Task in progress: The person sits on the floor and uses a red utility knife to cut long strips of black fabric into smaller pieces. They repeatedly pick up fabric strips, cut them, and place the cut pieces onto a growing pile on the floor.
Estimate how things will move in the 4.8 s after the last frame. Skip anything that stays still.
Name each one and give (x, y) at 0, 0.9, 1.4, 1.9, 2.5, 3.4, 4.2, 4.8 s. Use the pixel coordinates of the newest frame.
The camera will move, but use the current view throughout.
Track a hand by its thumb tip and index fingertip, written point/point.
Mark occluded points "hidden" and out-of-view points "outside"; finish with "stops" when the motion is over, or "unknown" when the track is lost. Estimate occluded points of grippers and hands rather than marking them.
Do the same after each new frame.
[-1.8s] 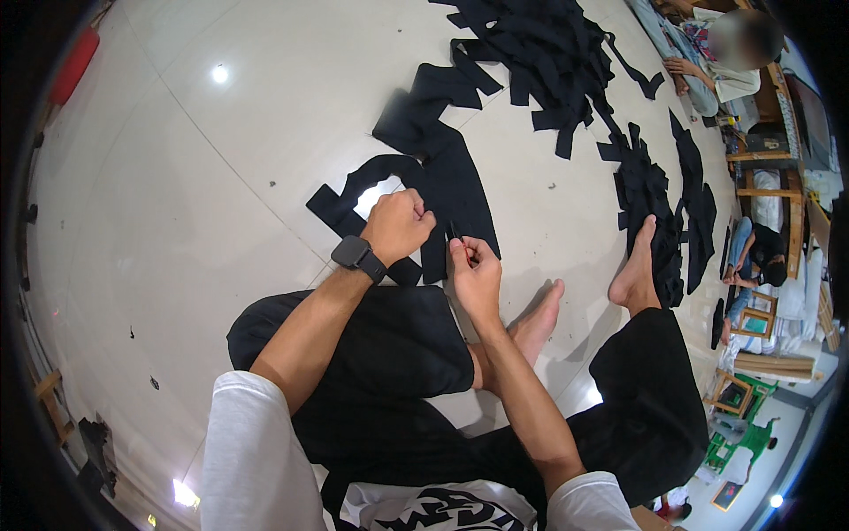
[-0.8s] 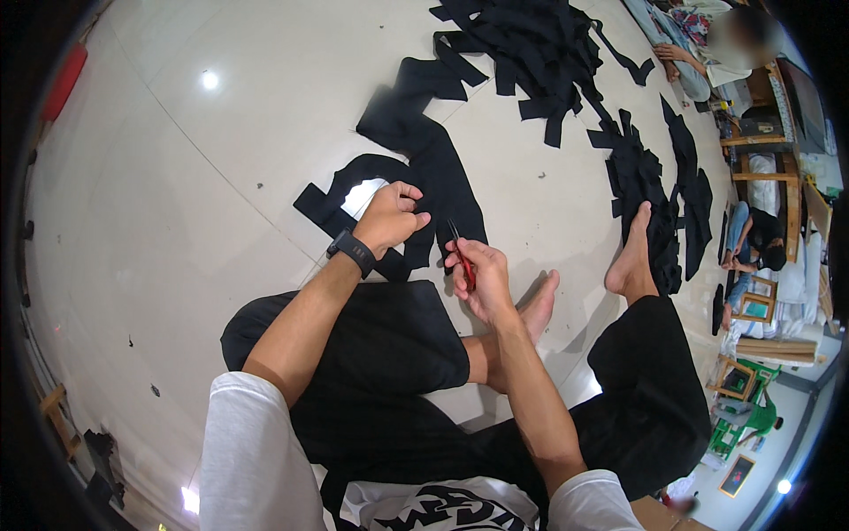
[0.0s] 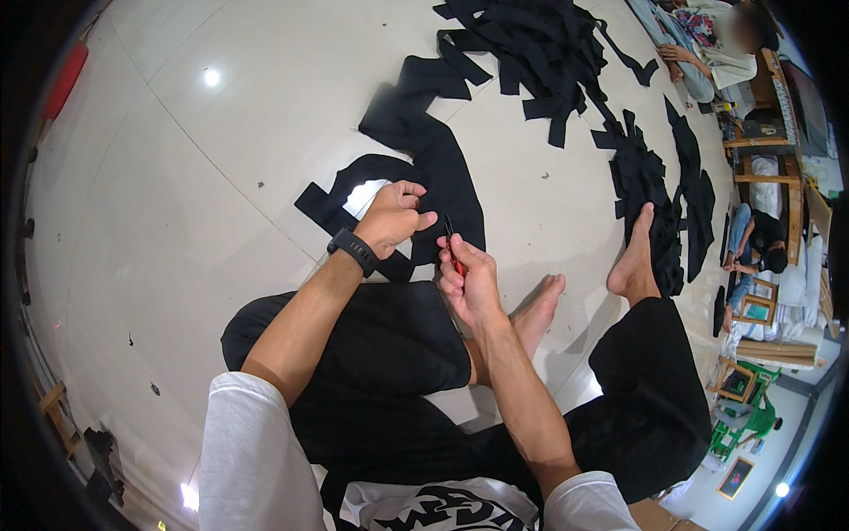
red thread snips: (454, 250) (447, 232) (446, 230) (452, 235) (453, 241) (456, 242) (529, 212) (400, 270)
wide black seamed fabric band: (432, 157) (432, 151) (431, 145) (430, 152) (429, 151) (430, 149) (458, 195) (346, 151)
narrow black fabric strip: (367, 166) (368, 168) (370, 166) (371, 164) (370, 165) (367, 164) (434, 226) (363, 208)
left hand: (435, 216)/(421, 192) (435, 201)/(418, 190) (431, 201)/(419, 186) (429, 209)/(418, 186) (431, 209)/(420, 187) (428, 204)/(418, 184) (438, 198)/(447, 183) (346, 144)/(332, 140)
right hand: (458, 235)/(441, 243) (452, 231)/(439, 238) (452, 230)/(439, 237) (458, 227)/(445, 237) (458, 224)/(442, 235) (463, 227)/(444, 236) (520, 215)/(532, 203) (406, 269)/(396, 246)

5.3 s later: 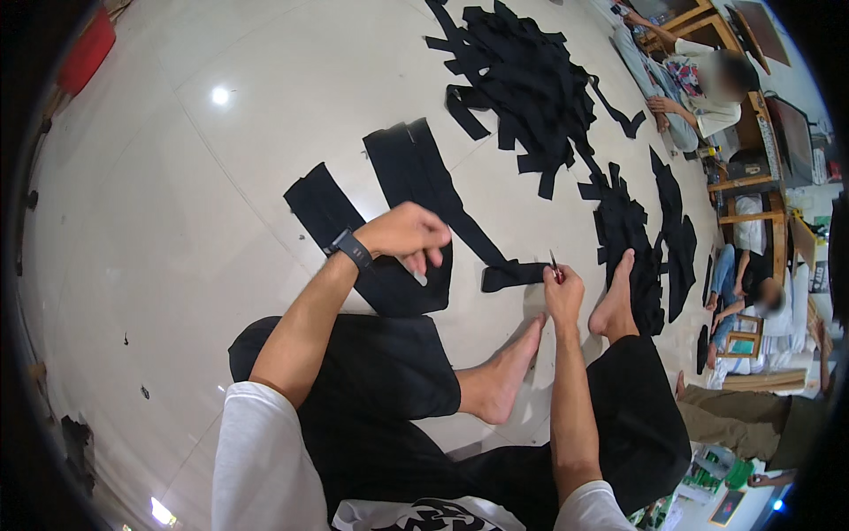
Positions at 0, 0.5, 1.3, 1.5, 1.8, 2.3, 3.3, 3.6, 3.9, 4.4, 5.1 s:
red thread snips: (557, 271) (457, 252) (448, 244) (450, 244) (461, 261) (477, 239) (456, 263) (452, 256) stops
wide black seamed fabric band: (405, 285) (415, 289) (416, 290) (416, 291) (418, 293) (427, 294) (424, 298) stops
narrow black fabric strip: (479, 242) (477, 247) (476, 245) (476, 245) (477, 246) (461, 236) (476, 252) stops
left hand: (443, 233)/(440, 236) (436, 250)/(427, 240) (432, 250)/(429, 242) (433, 250)/(429, 243) (438, 252)/(432, 249) (438, 259)/(422, 245) (441, 265)/(436, 258) stops
right hand: (542, 266)/(547, 266) (465, 252)/(454, 266) (455, 242)/(448, 254) (455, 243)/(449, 254) (461, 250)/(454, 264) (456, 239)/(479, 246) (464, 257)/(460, 276) (459, 251)/(455, 270) stops

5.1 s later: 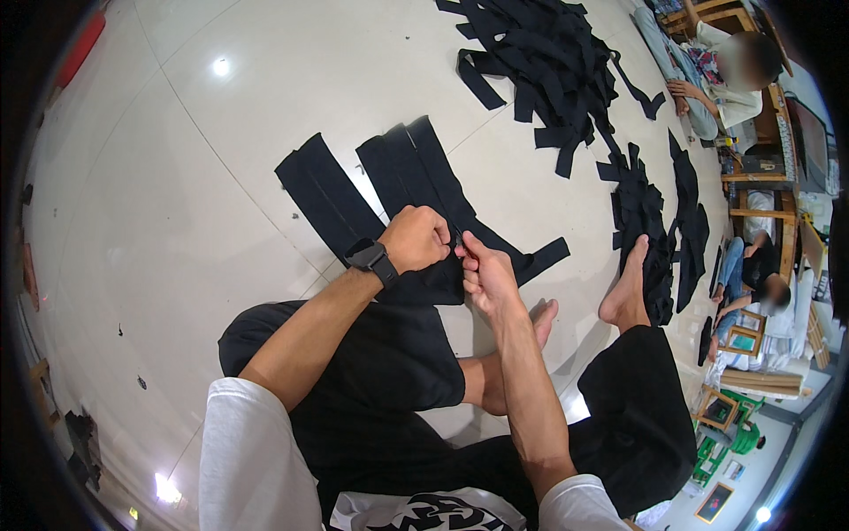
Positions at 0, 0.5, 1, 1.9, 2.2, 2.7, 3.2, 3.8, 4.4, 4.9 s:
red thread snips: (460, 240) (461, 245) (459, 238) (503, 219) (506, 187) stops
wide black seamed fabric band: (428, 284) (428, 284) (428, 284) (427, 286) (430, 285) (429, 290) (432, 288) (438, 279) (447, 267) (443, 265)
narrow black fabric strip: (487, 235) (486, 235) (486, 235) (476, 241) (467, 224) (485, 218) (468, 228) (461, 202) (483, 202) (475, 227)
left hand: (443, 248)/(440, 241) (443, 251)/(440, 242) (442, 250)/(439, 241) (440, 254)/(437, 248) (441, 253)/(434, 246) (434, 262)/(429, 258) (446, 234)/(439, 209) (449, 218)/(419, 164) (449, 218)/(411, 165) (446, 214)/(406, 161)
right hand: (469, 233)/(462, 252) (469, 234)/(464, 255) (466, 230)/(463, 251) (505, 220)/(505, 231) (466, 218)/(478, 214) (477, 205)/(484, 208) (479, 196)/(490, 199) (472, 171)/(479, 179) (514, 171)/(514, 179) (510, 181)/(526, 177)

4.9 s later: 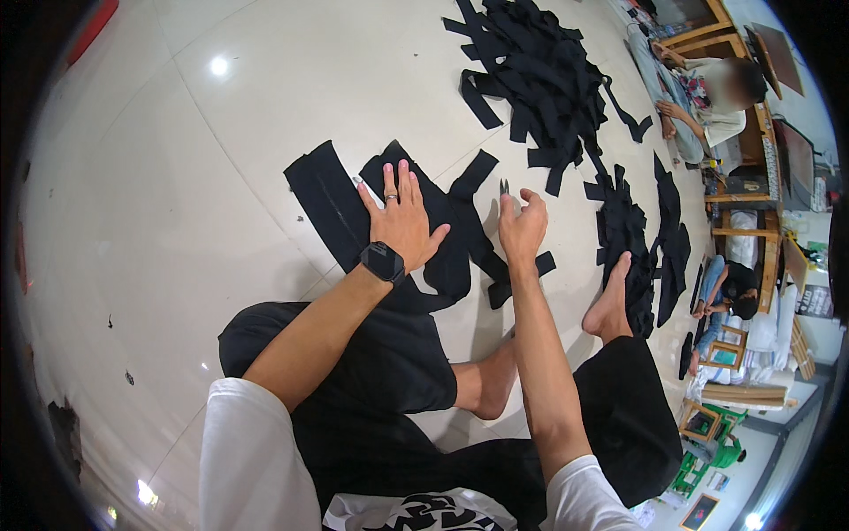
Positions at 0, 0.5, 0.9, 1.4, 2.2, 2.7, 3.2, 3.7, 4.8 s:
red thread snips: (505, 194) (500, 213) (502, 224) (473, 246) (469, 244) (465, 240) (466, 246) (464, 247) (457, 237)
wide black seamed fabric band: (438, 273) (431, 294) (427, 296) stops
left hand: (442, 225)/(408, 173) (457, 259)/(447, 249) (444, 257)/(444, 251) (442, 260)/(442, 253) stops
right hand: (503, 196)/(517, 193) (491, 219)/(492, 220) (499, 224)/(487, 233) (474, 246)/(467, 262) (471, 243)/(466, 260) (466, 237)/(463, 253) (465, 233)/(465, 252) (465, 233)/(467, 253) (460, 227)/(462, 246)

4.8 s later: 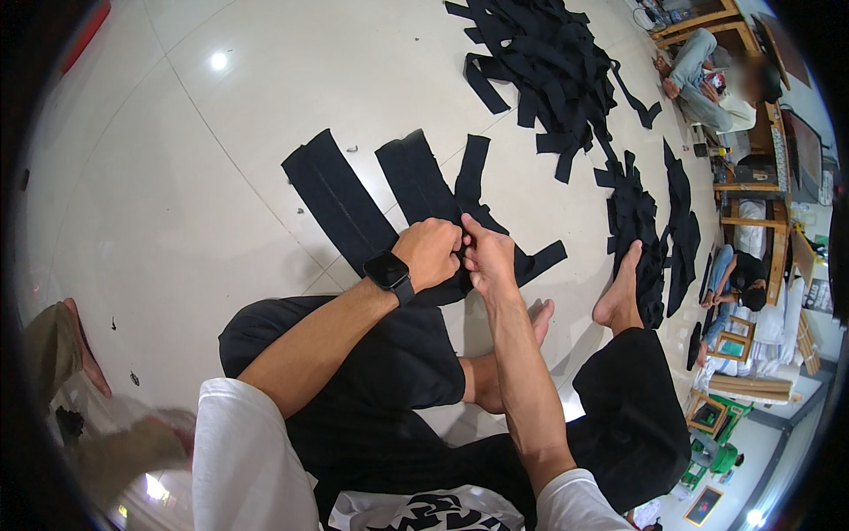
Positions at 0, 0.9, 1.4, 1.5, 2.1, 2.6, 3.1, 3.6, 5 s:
red thread snips: (464, 228) (462, 223) (460, 222) (460, 222) (462, 220) (461, 219) (461, 215) (460, 210) (517, 208)
wide black seamed fabric band: (432, 293) (430, 293) (429, 293) (429, 293) (430, 293) (429, 293) (428, 293) (430, 293) (434, 267)
narrow black fabric strip: (486, 219) (484, 215) (484, 214) (483, 214) (485, 212) (485, 211) (485, 210) (485, 209) (475, 238)
right hand: (467, 216)/(470, 236) (462, 205)/(464, 227) (460, 204)/(465, 223) (460, 204)/(465, 223) (462, 204)/(466, 220) (463, 203)/(466, 218) (463, 203)/(465, 216) (465, 204)/(465, 216) (511, 212)/(501, 224)

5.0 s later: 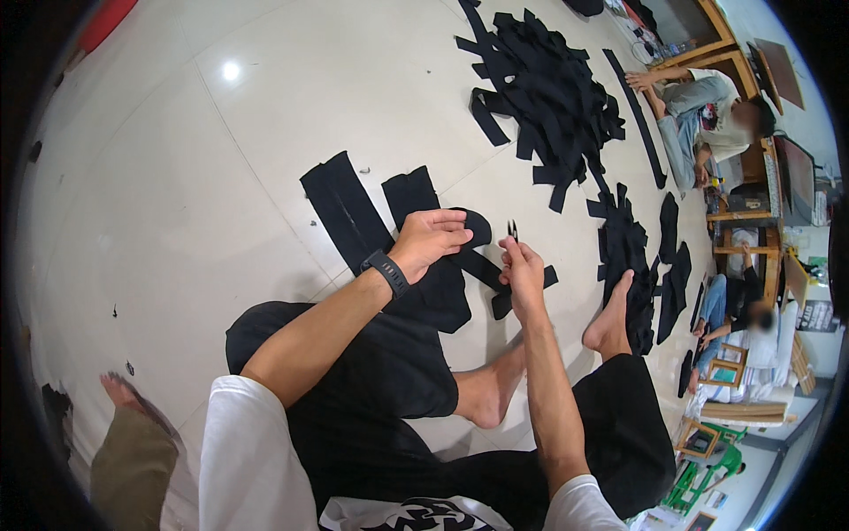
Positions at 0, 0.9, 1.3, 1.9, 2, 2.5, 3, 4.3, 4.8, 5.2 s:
red thread snips: (513, 235) (538, 240) stops
narrow black fabric strip: (474, 260) (645, 353) (653, 364) (669, 352) (670, 351) (679, 357) (675, 356) (625, 356) stops
left hand: (470, 232)/(464, 219) (648, 346)/(646, 338) (658, 355)/(659, 344) (580, 263)/(572, 258) (571, 251)/(565, 239) (703, 343)/(701, 331) (696, 336)/(693, 333) (786, 295)/(782, 285) (660, 282)/(659, 266) (527, 437)/(530, 431)
right hand: (507, 238)/(497, 249) (664, 342)/(659, 337) (668, 358)/(662, 349) (692, 337)/(686, 332) (693, 336)/(688, 332) (699, 340)/(686, 326) (692, 336)/(687, 331) (665, 341)/(669, 333) (658, 346)/(661, 340) (659, 353)/(659, 346)

